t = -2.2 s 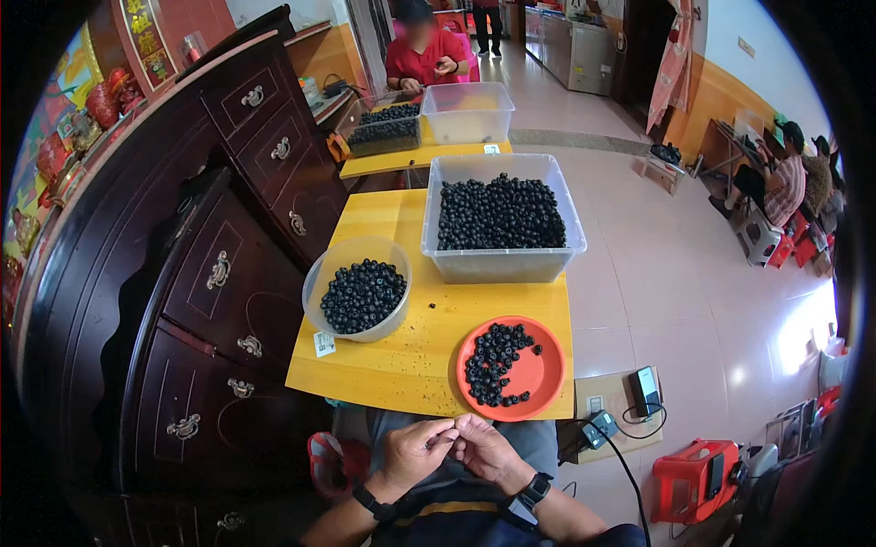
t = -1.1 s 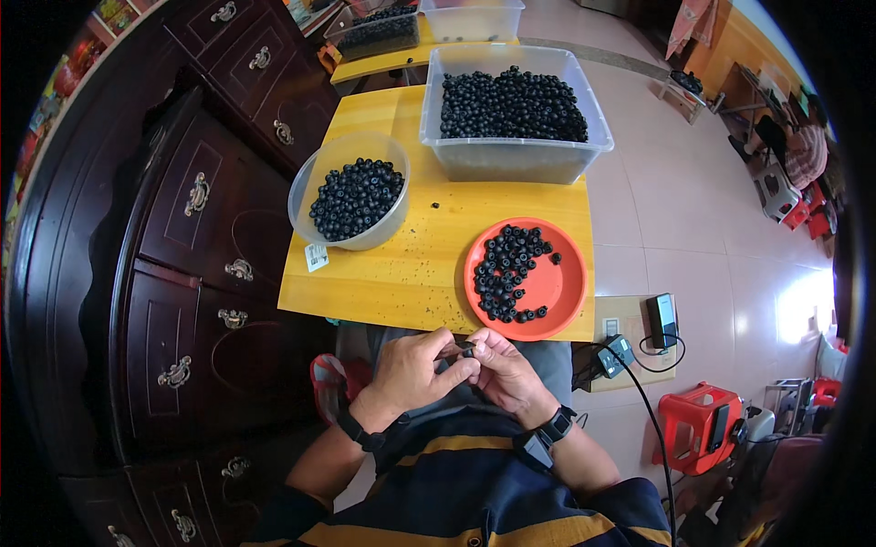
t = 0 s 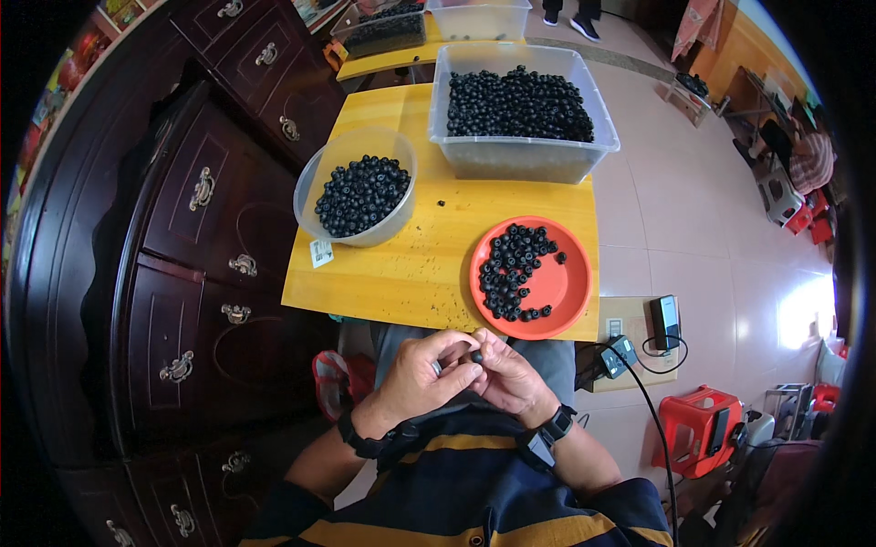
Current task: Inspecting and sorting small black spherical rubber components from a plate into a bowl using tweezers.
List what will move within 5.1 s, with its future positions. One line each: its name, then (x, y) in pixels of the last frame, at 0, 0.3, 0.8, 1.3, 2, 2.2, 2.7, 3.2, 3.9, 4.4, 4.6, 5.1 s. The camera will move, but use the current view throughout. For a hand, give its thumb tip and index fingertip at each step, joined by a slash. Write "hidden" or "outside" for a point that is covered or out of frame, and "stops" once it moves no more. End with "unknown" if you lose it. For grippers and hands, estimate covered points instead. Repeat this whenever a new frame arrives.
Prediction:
small flat metal blade tool: (457, 358) (446, 323) (409, 247) (489, 298) (493, 301) (490, 302) (490, 304) (478, 317) (499, 361) (486, 377) (489, 381) (479, 366)
handful of black rubber components: hidden hidden hidden hidden hidden hidden hidden (565, 313) (515, 391) (508, 401) (509, 402) (526, 399)
left hand: (477, 367)/(481, 347) (451, 340)/(443, 329) (420, 262)/(410, 239) (495, 313)/(484, 297) (494, 309)/(486, 299) (494, 310)/(486, 300) (493, 316)/(484, 302) (485, 328)/(480, 313) (506, 382)/(510, 359) (492, 386)/(489, 372) (491, 385)/(496, 366) (497, 376)/(482, 366)
right hand: (486, 345)/(476, 341) (482, 356)/(480, 355) (496, 341)/(500, 306) (496, 331)/(510, 291) (499, 334)/(507, 312) (498, 333)/(509, 320) (504, 316)/(516, 310) (576, 283)/(561, 288) (516, 350)/(492, 354) (500, 366)/(486, 373) (499, 369)/(488, 375) (521, 364)/(509, 361)

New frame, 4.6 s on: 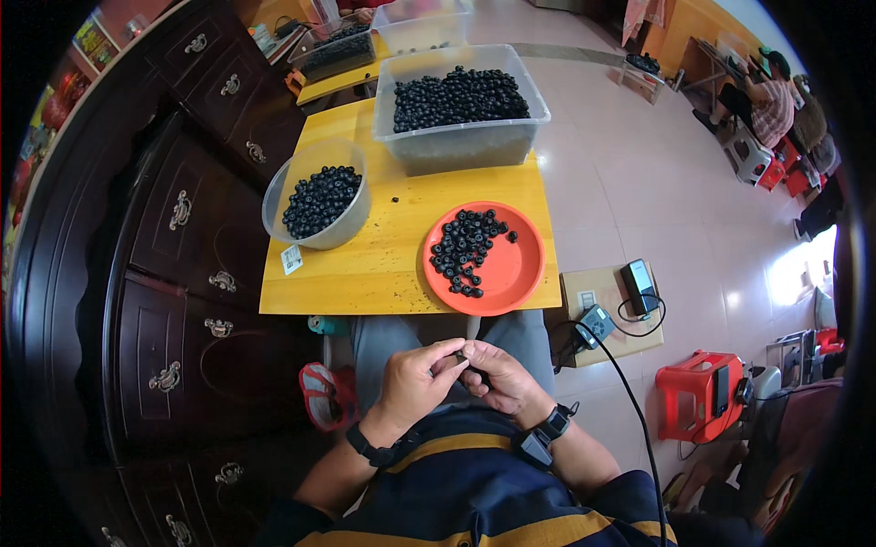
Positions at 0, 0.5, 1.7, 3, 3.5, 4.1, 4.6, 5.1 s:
small flat metal blade tool: (458, 358) (446, 344) (454, 353) (433, 343) (447, 369) (433, 357) (428, 358) (425, 361)
handful of black rubber components: (483, 379) (498, 372) (482, 378) (462, 368) (462, 381) (463, 378) (467, 386) (466, 378)
black rubber component: hidden (474, 345) (458, 360) hidden hidden hidden hidden hidden
left hand: (461, 363)/(463, 342) (465, 352)/(449, 343) (469, 367)/(439, 360) (435, 356)/(430, 337) (439, 374)/(442, 356) (435, 368)/(433, 353) (435, 371)/(430, 363) (440, 368)/(422, 363)
right hand: (468, 347)/(458, 354) (488, 337)/(476, 336) (466, 351)/(458, 349) (462, 339)/(437, 343) (452, 350)/(427, 352) (453, 352)/(435, 352) (447, 360)/(443, 363) (450, 352)/(444, 352)

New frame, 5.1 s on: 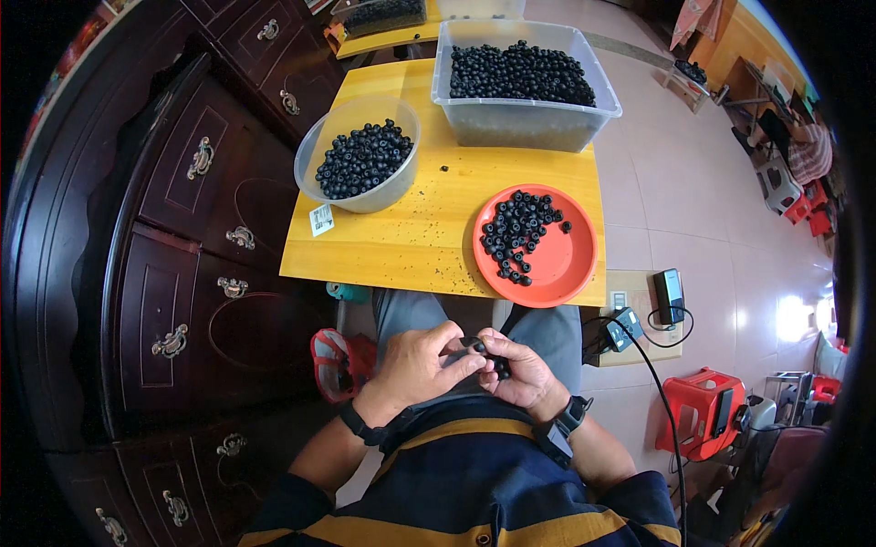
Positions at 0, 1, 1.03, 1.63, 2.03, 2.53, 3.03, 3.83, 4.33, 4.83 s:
small flat metal blade tool: (461, 346) (474, 352) (474, 351) (471, 342) (477, 347) (477, 342) (473, 342) (485, 354) (492, 360) (482, 342)
left hand: (477, 355)/(458, 348) (483, 359)/(454, 357) (482, 359)/(453, 358) (487, 359)/(459, 347) (491, 359)/(459, 351) (492, 357)/(460, 347) (484, 347)/(472, 336) (458, 305)/(456, 282) (486, 368)/(486, 348) (482, 349)/(484, 332)
right hand: (488, 339)/(481, 338) (486, 342)/(476, 341) (486, 343)/(476, 341) (488, 341)/(479, 338) (488, 341)/(479, 338) (489, 342)/(479, 338) (490, 335)/(484, 337) (499, 319)/(470, 323) (493, 330)/(461, 335) (492, 332)/(476, 332)

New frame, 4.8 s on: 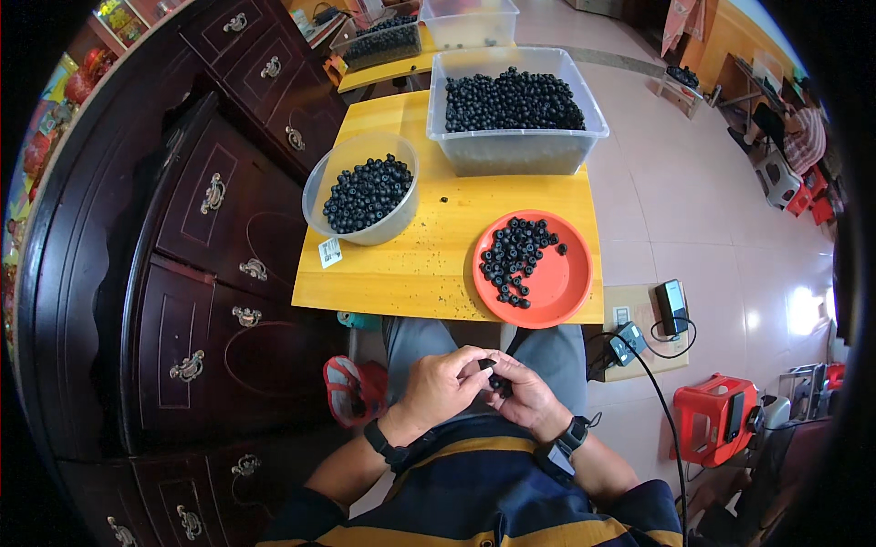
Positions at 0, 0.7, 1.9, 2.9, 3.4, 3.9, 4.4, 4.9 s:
small flat metal blade tool: (486, 364) (489, 365) (474, 358) (481, 376) (485, 373) (440, 299) (490, 379) (483, 360)
left hand: (486, 371)/(487, 354) (486, 369)/(490, 351) (487, 368)/(465, 362) (493, 387)/(461, 378) (488, 378)/(483, 363) (442, 303)/(438, 284) (481, 383)/(484, 368) (484, 372)/(479, 358)

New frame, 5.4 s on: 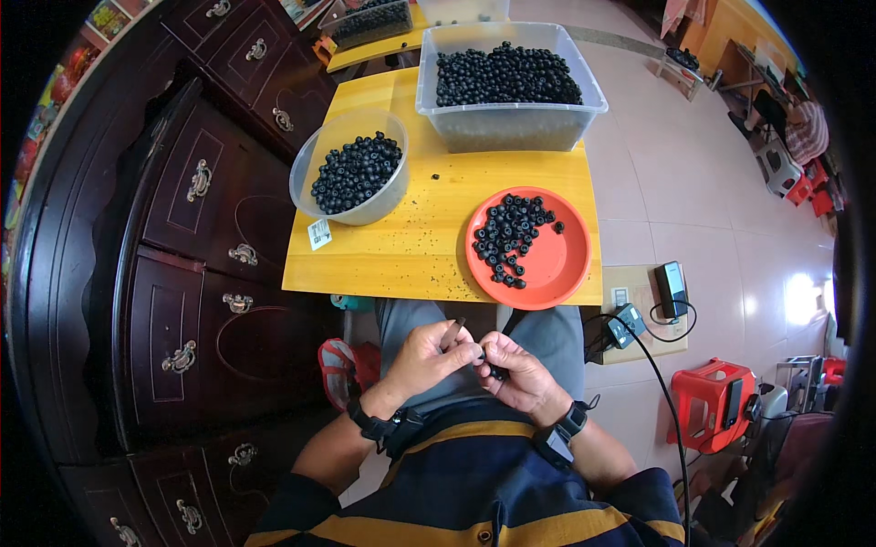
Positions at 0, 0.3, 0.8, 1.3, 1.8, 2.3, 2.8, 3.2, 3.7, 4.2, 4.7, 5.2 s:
small flat metal blade tool: (453, 332) (459, 335) (476, 347) (484, 348) (484, 346) (483, 344) (420, 270) (494, 360) (475, 339) (473, 340) (480, 344) (485, 348)
left hand: (474, 349)/(473, 350) (477, 350)/(473, 351) (491, 367)/(464, 354) (495, 360)/(465, 353) (489, 355)/(485, 341) (482, 351)/(481, 342) (428, 284)/(422, 265) (491, 369)/(493, 348) (488, 355)/(489, 338) (484, 349)/(465, 342) (497, 361)/(467, 348) (499, 360)/(467, 352)
right hand: (491, 344)/(487, 349) (496, 344)/(488, 349) (495, 342)/(490, 342) (498, 339)/(496, 340) (497, 336)/(492, 341) (494, 340)/(495, 345) (509, 321)/(476, 319) (505, 324)/(473, 318) (500, 337)/(481, 337) (504, 333)/(493, 332) (499, 339)/(491, 339) (500, 339)/(495, 339)

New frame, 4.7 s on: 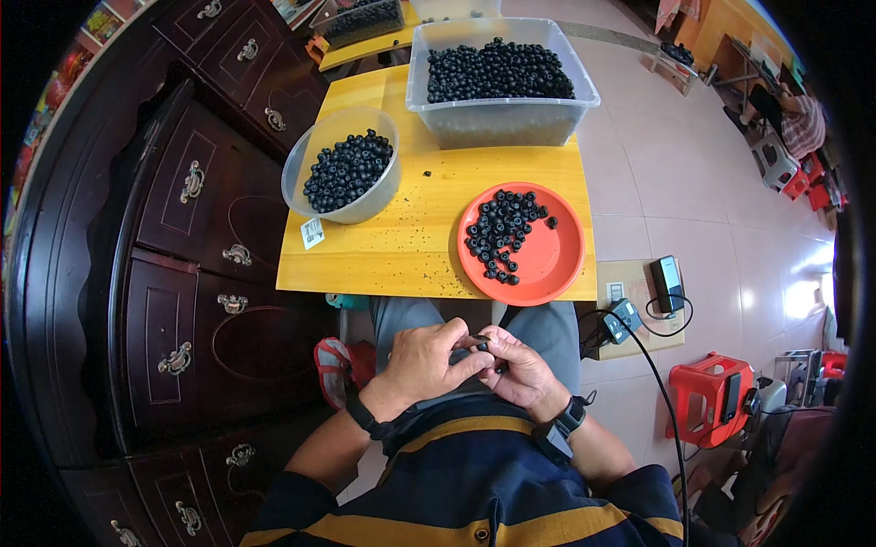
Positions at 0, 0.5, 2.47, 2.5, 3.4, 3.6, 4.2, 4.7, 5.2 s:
left hand: (491, 358)/(461, 345) (493, 357)/(461, 349) (479, 351)/(481, 333) (479, 351)/(480, 332) (472, 348)/(472, 340) (474, 347)/(473, 340) (484, 351)/(458, 340) (495, 348)/(464, 337) (492, 350)/(462, 341)

